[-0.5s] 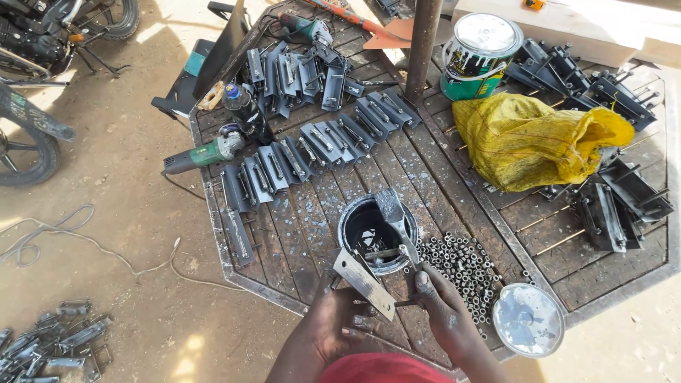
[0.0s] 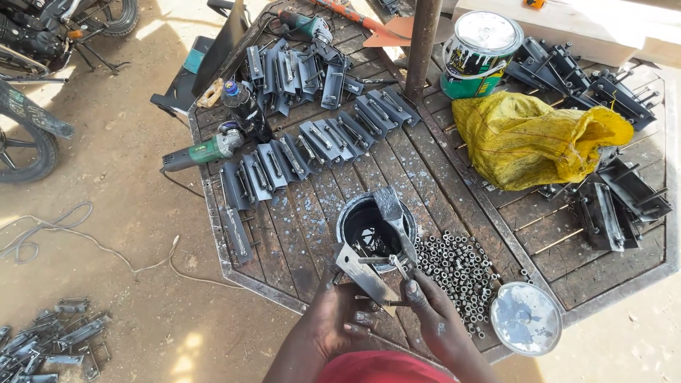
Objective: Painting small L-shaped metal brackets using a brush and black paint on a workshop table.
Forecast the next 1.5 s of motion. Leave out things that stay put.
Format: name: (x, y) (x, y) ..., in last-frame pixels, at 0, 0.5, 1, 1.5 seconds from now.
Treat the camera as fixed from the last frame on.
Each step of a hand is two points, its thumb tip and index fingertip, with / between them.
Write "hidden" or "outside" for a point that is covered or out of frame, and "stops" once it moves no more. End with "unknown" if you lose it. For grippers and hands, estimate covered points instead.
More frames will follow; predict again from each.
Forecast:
L-shaped metal bracket with bolt: (368, 280) (372, 278) (376, 286) (381, 294)
left hand: (330, 261)/(380, 291) (338, 255)/(387, 290) (345, 262)/(388, 294) (352, 274)/(388, 308)
right hand: (412, 289)/(406, 269) (400, 288)/(394, 301) (392, 294)/(402, 262) (384, 323)/(393, 270)

